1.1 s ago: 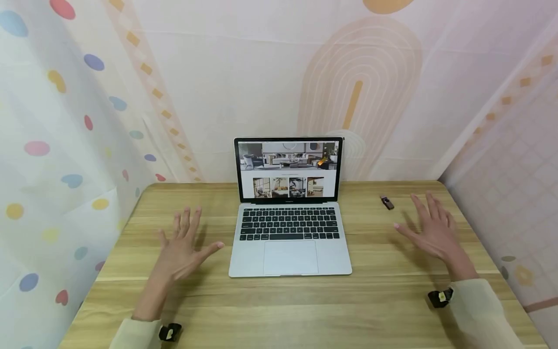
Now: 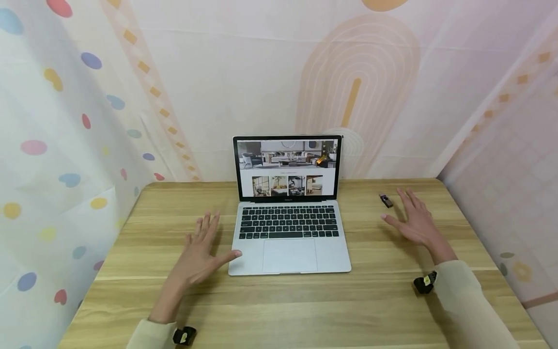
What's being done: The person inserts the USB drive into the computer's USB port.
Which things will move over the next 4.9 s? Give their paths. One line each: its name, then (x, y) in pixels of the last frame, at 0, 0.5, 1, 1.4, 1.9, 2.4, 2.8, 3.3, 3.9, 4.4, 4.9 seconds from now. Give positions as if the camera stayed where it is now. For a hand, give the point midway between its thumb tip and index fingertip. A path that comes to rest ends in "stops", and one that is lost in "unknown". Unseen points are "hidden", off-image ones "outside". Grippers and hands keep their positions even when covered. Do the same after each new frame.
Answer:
left hand: (217, 230) (223, 235) (231, 240) (235, 248) unknown
right hand: (376, 200) (375, 201) (375, 200) (373, 198) (371, 198) (369, 198) (370, 200) (370, 202) (369, 204) (366, 205) (364, 206)

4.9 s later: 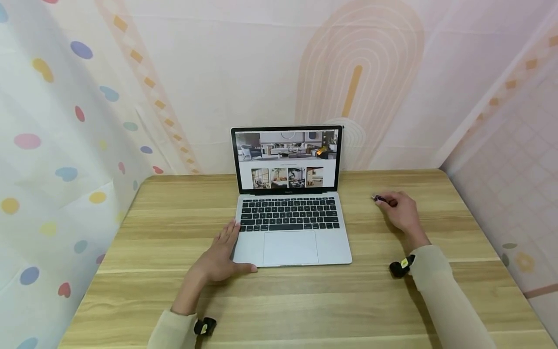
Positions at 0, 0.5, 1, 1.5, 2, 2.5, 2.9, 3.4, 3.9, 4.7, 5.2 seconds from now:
small dark USB drive: (380, 199) (377, 200) (375, 201) (373, 202) (367, 203) (362, 202) (358, 204) (353, 205) (351, 206) stops
right hand: (365, 198) (362, 199) (360, 200) (357, 202) (352, 203) (346, 203) (342, 204) (338, 206) (335, 206) stops

